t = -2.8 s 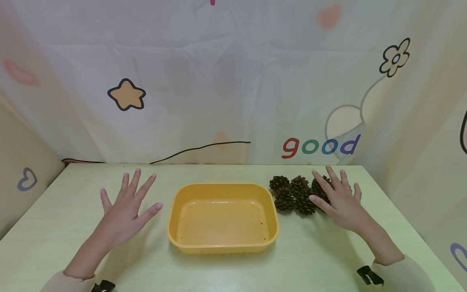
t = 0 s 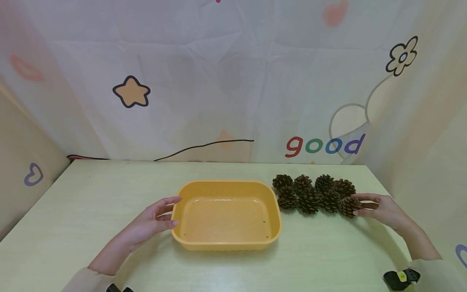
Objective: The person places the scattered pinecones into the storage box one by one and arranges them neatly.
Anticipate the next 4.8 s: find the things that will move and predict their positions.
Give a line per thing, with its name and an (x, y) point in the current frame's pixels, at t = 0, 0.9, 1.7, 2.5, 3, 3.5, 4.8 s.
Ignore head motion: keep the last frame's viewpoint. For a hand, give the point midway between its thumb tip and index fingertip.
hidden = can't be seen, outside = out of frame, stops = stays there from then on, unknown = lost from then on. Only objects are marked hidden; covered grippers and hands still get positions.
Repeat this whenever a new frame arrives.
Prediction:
brown pinecone: (350, 207) (354, 209) (330, 201) (288, 201) (266, 203) (242, 205) (194, 228)
right hand: (346, 200) (352, 200) (331, 196) (292, 194) (268, 195) (246, 197) (199, 219)

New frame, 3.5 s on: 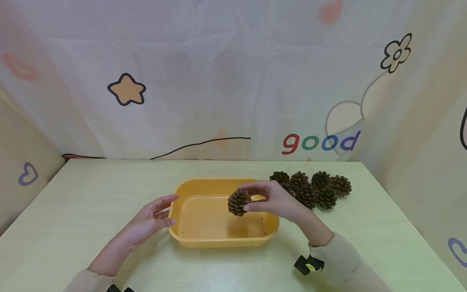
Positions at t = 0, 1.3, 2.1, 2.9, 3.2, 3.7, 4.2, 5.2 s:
brown pinecone: (239, 202) (191, 226) (189, 228) stops
right hand: (243, 194) (196, 217) (195, 220) (196, 220) (196, 219) (196, 218) (207, 213) (258, 195)

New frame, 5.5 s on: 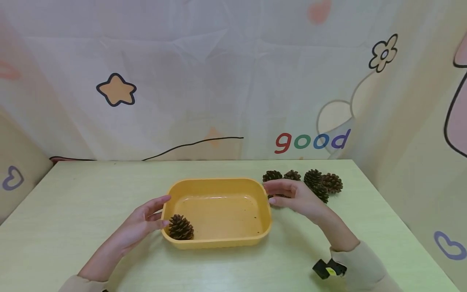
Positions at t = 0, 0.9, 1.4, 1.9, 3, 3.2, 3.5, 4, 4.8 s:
right hand: (267, 189) (307, 186) (321, 186) (325, 184) (316, 188) (316, 189) (317, 189) stops

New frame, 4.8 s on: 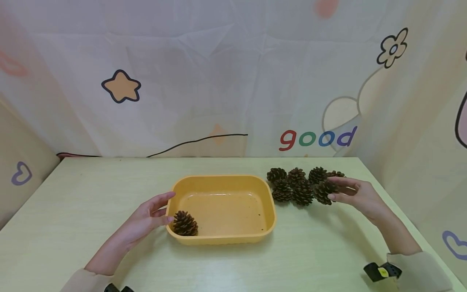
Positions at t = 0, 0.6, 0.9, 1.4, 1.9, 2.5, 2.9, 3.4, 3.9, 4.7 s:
dark brown pinecone: (325, 192) (313, 193) (303, 193) (286, 194) (266, 196) (241, 201) (225, 205) (212, 212) (211, 217) (211, 224)
right hand: (325, 185) (313, 184) (303, 184) (288, 185) (268, 187) (244, 193) (230, 196) (216, 203) (213, 209) (213, 216)

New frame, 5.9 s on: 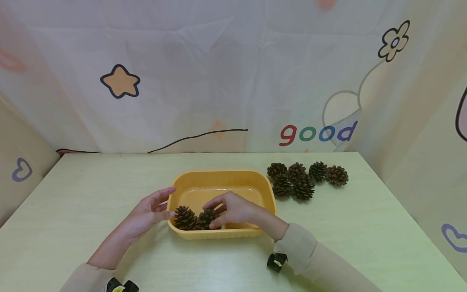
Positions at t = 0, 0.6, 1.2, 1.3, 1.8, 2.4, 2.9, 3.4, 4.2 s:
right hand: (211, 213) (215, 209) (236, 197) (240, 195) (263, 185) (286, 179) (304, 178) (308, 175) (304, 179)

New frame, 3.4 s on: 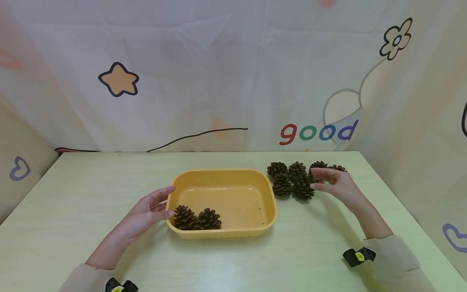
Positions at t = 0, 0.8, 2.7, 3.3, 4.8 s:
large dark brown pinecone: (303, 187) (302, 187) (304, 188) (296, 187) (248, 198)
right hand: (308, 175) (304, 178) (303, 179) (297, 178) (250, 189)

